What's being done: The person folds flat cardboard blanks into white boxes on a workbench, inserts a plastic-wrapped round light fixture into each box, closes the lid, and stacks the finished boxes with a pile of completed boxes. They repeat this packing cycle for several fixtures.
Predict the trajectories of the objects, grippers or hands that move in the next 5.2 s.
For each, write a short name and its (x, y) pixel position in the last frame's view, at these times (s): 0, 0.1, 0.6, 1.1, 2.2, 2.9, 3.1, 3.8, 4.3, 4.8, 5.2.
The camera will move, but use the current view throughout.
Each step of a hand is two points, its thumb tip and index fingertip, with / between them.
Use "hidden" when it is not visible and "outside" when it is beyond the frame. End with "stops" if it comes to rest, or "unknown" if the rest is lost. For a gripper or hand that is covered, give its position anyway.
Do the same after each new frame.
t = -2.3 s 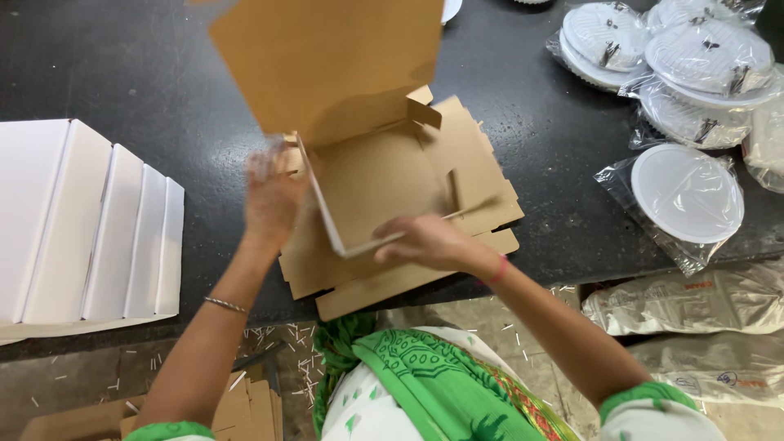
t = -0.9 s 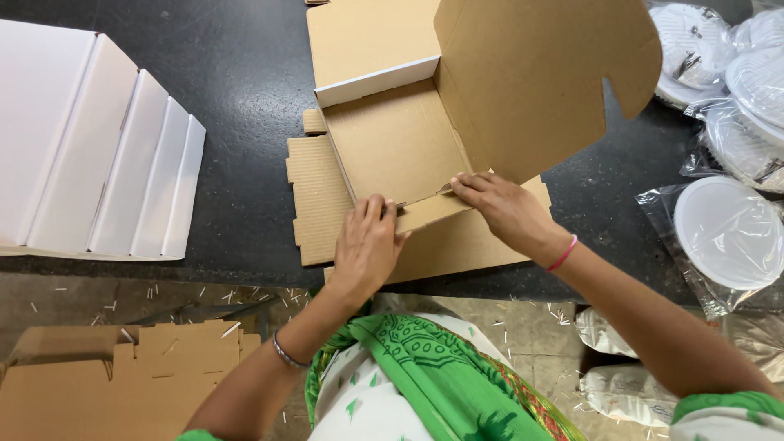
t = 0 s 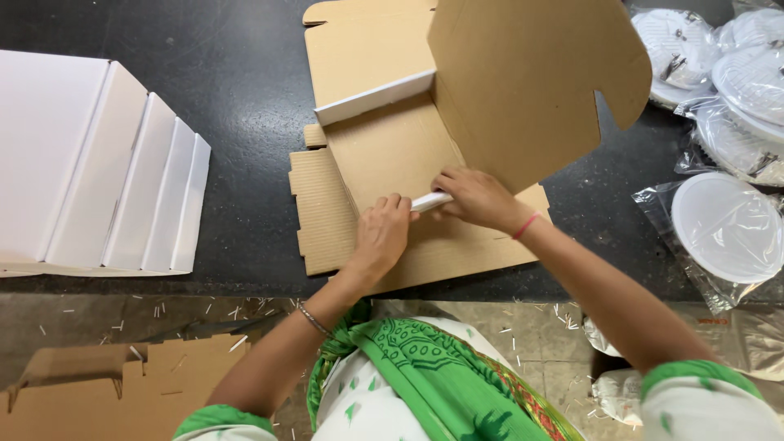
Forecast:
white cardboard box with brown interior: (392, 153) (395, 156) (405, 187) (412, 193) (429, 187) (433, 185) (427, 196) (440, 172) (428, 111) (428, 104) (429, 97)
plastic-wrapped round white light fixture: (728, 227) (728, 227) (728, 227) (755, 234) (427, 198) (427, 198) hidden hidden hidden hidden hidden
left hand: (416, 210)/(406, 208) (420, 213)/(404, 214) (472, 244)/(455, 207) (470, 266)/(464, 218) (332, 124)/(285, 87) (360, 176)/(353, 133) (371, 234)/(377, 211) (367, 205)/(333, 140) (341, 81)/(336, 64) (335, 29)/(334, 21) (344, 30)/(339, 18)
right hand: (438, 215)/(439, 190) (429, 216)/(438, 194) (495, 209)/(507, 177) (701, 235)/(710, 215) (529, 92)/(542, 77) (525, 148)/(514, 123) (511, 206)/(495, 183) (528, 182)/(523, 130) (532, 98)/(529, 60) (533, 47)/(530, 43) (533, 53)/(536, 34)

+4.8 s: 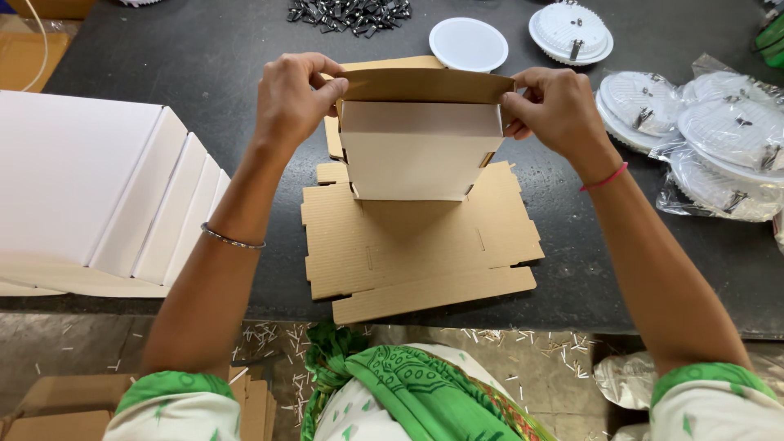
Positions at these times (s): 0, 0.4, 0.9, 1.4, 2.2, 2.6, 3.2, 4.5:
white cardboard box with brown interior: (419, 141) (418, 134) (419, 140) (426, 217) (436, 184) (108, 144) outside hidden
left hand: (342, 81)/(341, 75) (349, 82)/(345, 72) (351, 152)/(348, 120) (324, 221)/(330, 210) (362, 300)/(370, 304) (316, 283)/(313, 280) (149, 212)/(28, 222) (310, 273)/(293, 259)
right hand: (507, 95)/(505, 92) (507, 100)/(509, 85) (494, 154)/(498, 130) (517, 210)/(476, 225) (505, 221)/(477, 211) (270, 144)/(253, 159) (173, 160)/(199, 78) (443, 316)/(438, 307)

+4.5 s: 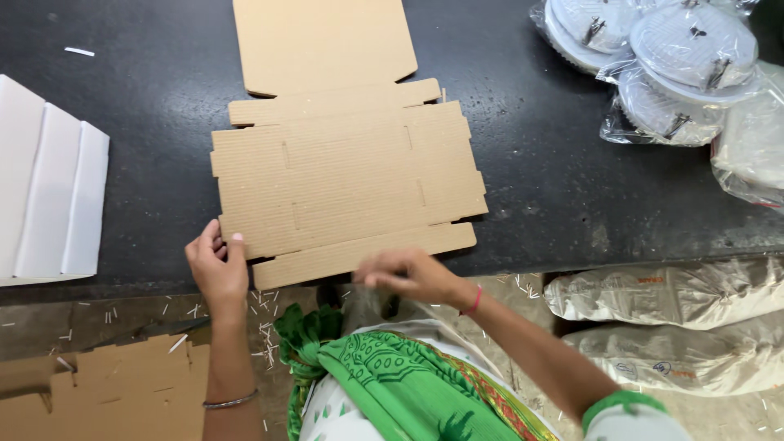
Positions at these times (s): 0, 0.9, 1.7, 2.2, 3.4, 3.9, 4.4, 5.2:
white cardboard box with brown interior: (352, 175) (362, 165) (358, 170) (368, 171) (353, 177) stops
left hand: (237, 234)/(215, 220) (250, 245)/(255, 234) (377, 240)/(342, 205) (288, 115)/(285, 131) (248, 66)/(273, 98) (196, 292)/(210, 278) (335, 274)/(324, 246) (388, 227)/(341, 190)
right hand: (383, 267)/(380, 257) (468, 199)/(463, 188) (362, 244)/(381, 201) (420, 101)/(419, 106) (402, 89)/(396, 100) (502, 218)/(473, 223) (367, 316)/(348, 265) (365, 303)/(358, 266)

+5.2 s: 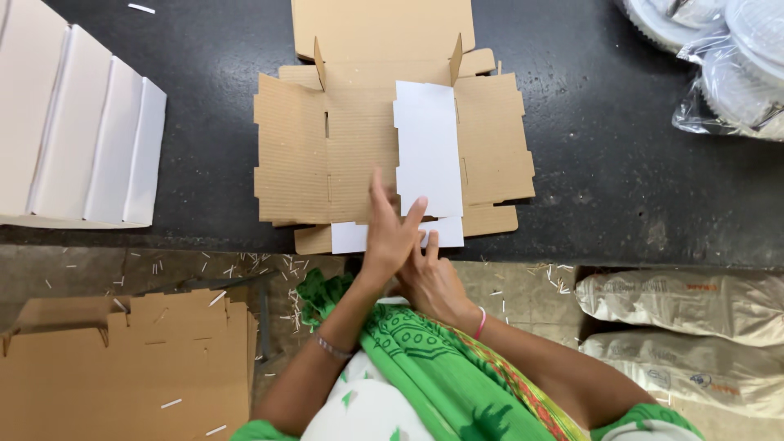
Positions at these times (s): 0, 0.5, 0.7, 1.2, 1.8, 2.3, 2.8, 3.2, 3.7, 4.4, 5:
white cardboard box with brown interior: (392, 149) (393, 152) (397, 150) (400, 146) (411, 175) (411, 168) (406, 173) (413, 170) (414, 167) (420, 166) (420, 151)
left hand: (428, 205)/(382, 163) (307, 198)/(244, 182) (278, 190)/(254, 176) (220, 144)/(273, 123) (279, 73)/(333, 80) (276, 100)/(320, 93) (326, 154)/(331, 117) (345, 144)/(333, 112) (352, 150)/(334, 120) (365, 150)/(331, 111) (349, 128)/(310, 103)
right hand: (396, 280)/(392, 242) (410, 290)/(413, 244) (403, 285)/(400, 245) (421, 214)/(411, 207) (424, 244)/(421, 235) (424, 235)/(418, 228) (396, 250)/(361, 219) (386, 253)/(371, 225) (399, 250)/(371, 223) (397, 252)/(385, 226) (365, 249)/(394, 196)

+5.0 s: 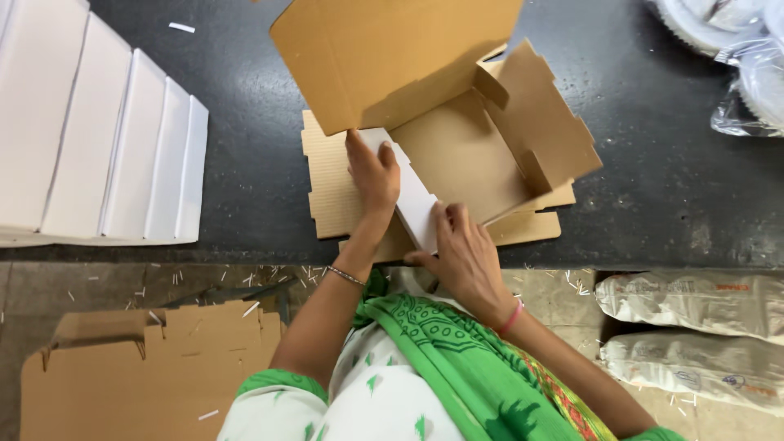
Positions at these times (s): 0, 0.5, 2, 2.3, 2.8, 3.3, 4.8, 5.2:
white cardboard box with brown interior: (456, 159) (475, 137) (427, 115) (428, 112) (426, 108) (428, 99) (457, 129) (441, 147)
left hand: (387, 138)/(350, 115) (448, 206)/(446, 169) (375, 164)/(391, 161) (442, 206)/(420, 165) (435, 187)/(424, 185) (431, 162)/(422, 146) (477, 191)/(470, 181) (499, 193)/(468, 143)
right hand: (412, 259)/(440, 206) (504, 209)/(494, 184) (514, 179)/(505, 166) (526, 175)/(505, 148) (514, 164)/(484, 151) (519, 135)/(493, 124) (505, 178)/(503, 141) (725, 52)/outside

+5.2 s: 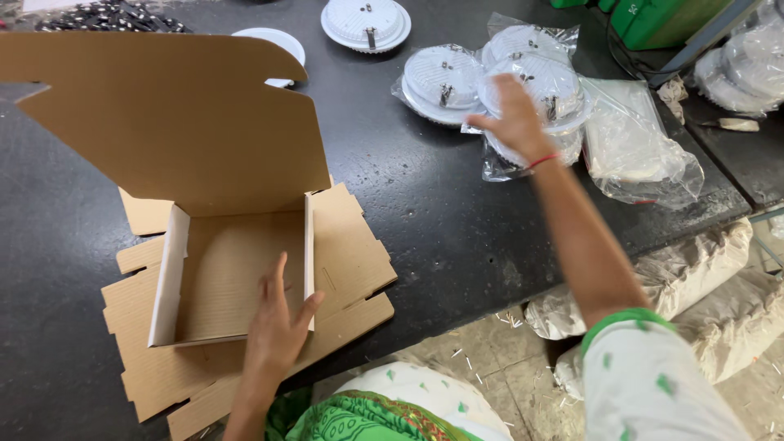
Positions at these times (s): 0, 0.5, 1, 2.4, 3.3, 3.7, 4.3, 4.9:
white cardboard box with brown interior: (243, 272) (241, 270) (242, 288) (244, 286) (196, 197) (199, 178) (194, 168) (181, 175)
plastic-wrapped round white light fixture: (537, 92) (527, 108) (273, 276) hidden hidden hidden hidden hidden
left hand: (317, 294)/(277, 257) (233, 326)/(210, 297) (234, 356)/(225, 342) (152, 338)/(163, 301) (111, 224)/(28, 175) (71, 165)/(65, 156) (57, 117)/(56, 113) (76, 167)/(60, 154)
right hand: (458, 124)/(483, 83) (529, 143)/(523, 115) (325, 315)/(298, 274) (340, 263)/(315, 250) (293, 158)/(299, 120) (292, 116)/(282, 101) (272, 85)/(272, 78) (275, 122)/(265, 106)

